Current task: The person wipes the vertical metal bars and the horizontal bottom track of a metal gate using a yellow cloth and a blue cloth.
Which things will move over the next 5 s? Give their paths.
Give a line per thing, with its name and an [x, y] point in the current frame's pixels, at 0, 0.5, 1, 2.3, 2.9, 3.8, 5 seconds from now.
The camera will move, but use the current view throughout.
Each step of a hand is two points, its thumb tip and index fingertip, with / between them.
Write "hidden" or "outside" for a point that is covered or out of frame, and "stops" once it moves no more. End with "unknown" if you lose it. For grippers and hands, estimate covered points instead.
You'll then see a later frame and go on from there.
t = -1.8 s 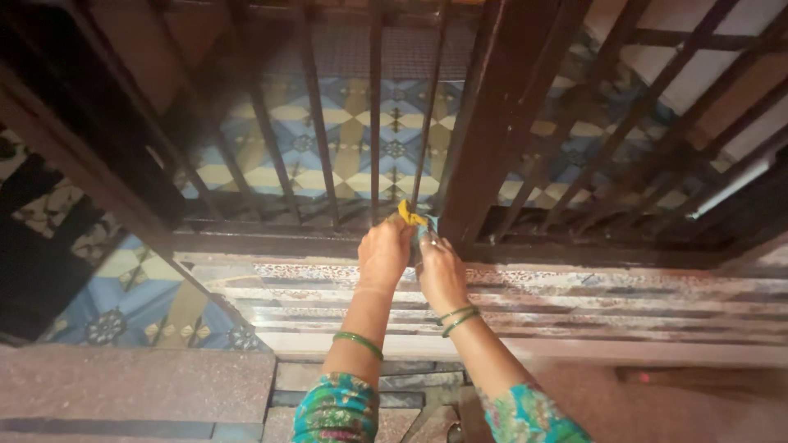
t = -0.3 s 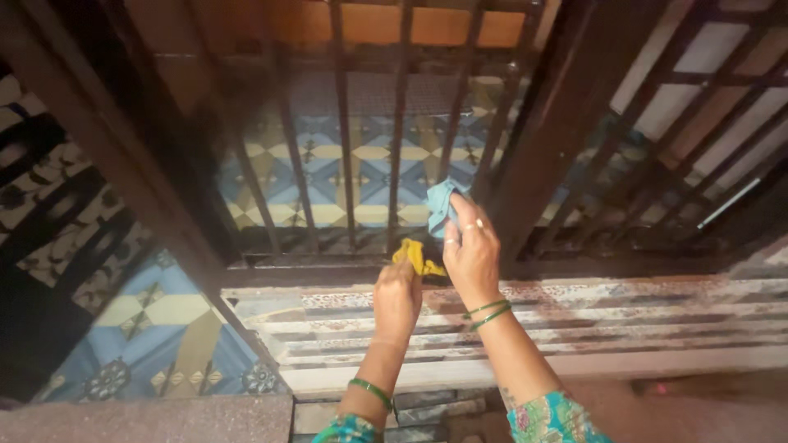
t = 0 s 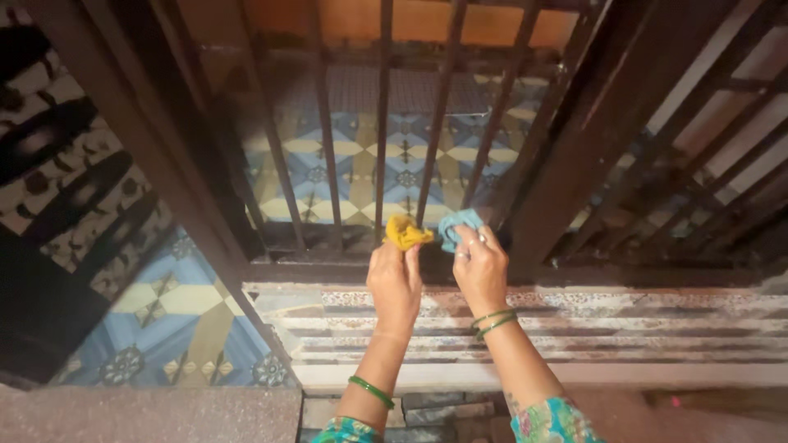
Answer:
yellow cloth: [405, 233] [419, 219] [414, 235] [381, 233] [343, 206] [317, 219] [280, 216]
light blue cloth: [458, 226] [489, 234] [482, 235] [411, 239] [411, 249] [390, 238] [388, 240]
left hand: [417, 247]/[409, 242] [422, 229]/[411, 236] [415, 247]/[404, 248] [377, 239]/[370, 231] [345, 215]/[339, 208] [326, 228]/[304, 211] [281, 222]/[272, 212]
right hand: [463, 242]/[456, 227] [490, 257]/[485, 236] [475, 249]/[477, 246] [417, 253]/[404, 232] [398, 260]/[403, 248] [388, 249]/[381, 235] [397, 258]/[381, 238]

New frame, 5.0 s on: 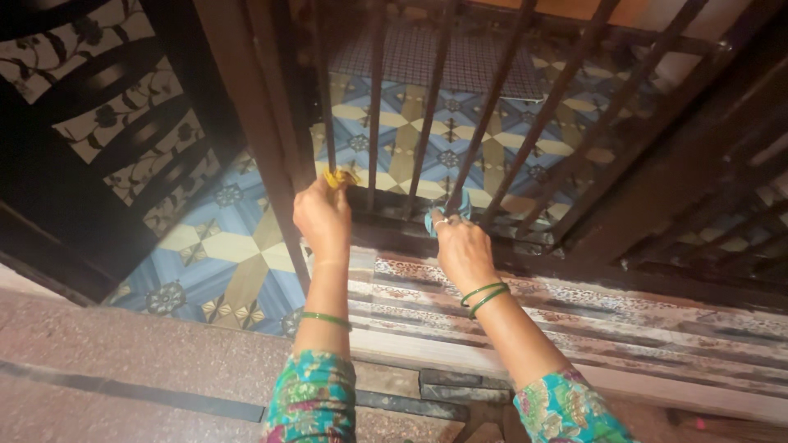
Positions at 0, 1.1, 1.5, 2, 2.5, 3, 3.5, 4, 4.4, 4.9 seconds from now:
yellow cloth: [339, 178] [385, 211] [384, 215] [381, 227] [342, 221] [338, 212] [334, 176] [319, 166] [331, 184] [381, 162]
light blue cloth: [443, 215] hidden hidden [506, 253] [542, 246] [556, 248] [553, 216] [548, 244] [541, 177] [517, 222]
left hand: [339, 184]/[332, 173] [381, 228]/[374, 197] [378, 228]/[375, 201] [375, 238]/[371, 225] [339, 230]/[328, 212] [338, 223]/[322, 205] [330, 187]/[311, 170] [317, 178]/[299, 163] [329, 188]/[319, 174] [378, 172]/[363, 152]
right hand: [450, 234]/[435, 212] [403, 254]/[397, 237] [403, 255]/[399, 248] [521, 265]/[514, 239] [550, 255]/[563, 235] [562, 252]/[569, 238] [560, 222]/[577, 204] [549, 252]/[561, 239] [544, 189]/[570, 168] [519, 227]/[538, 213]

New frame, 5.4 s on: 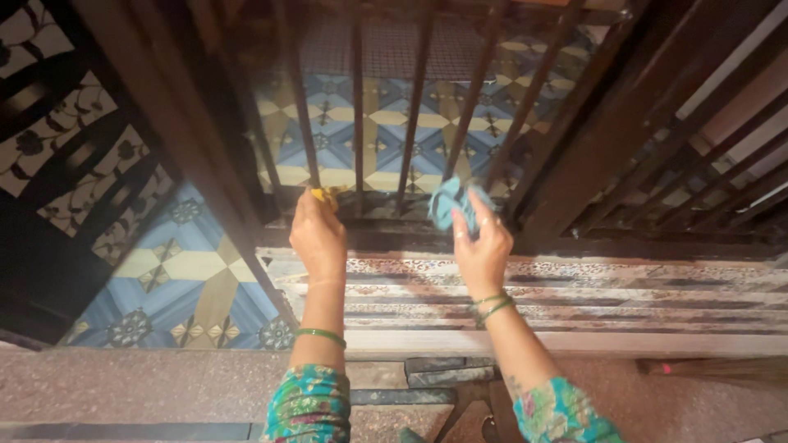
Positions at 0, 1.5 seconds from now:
yellow cloth: [324, 197] [373, 203]
light blue cloth: [453, 204] [403, 201]
left hand: [321, 202]/[313, 186] [370, 208]/[369, 203]
right hand: [455, 211]/[471, 189] [410, 213]/[417, 194]

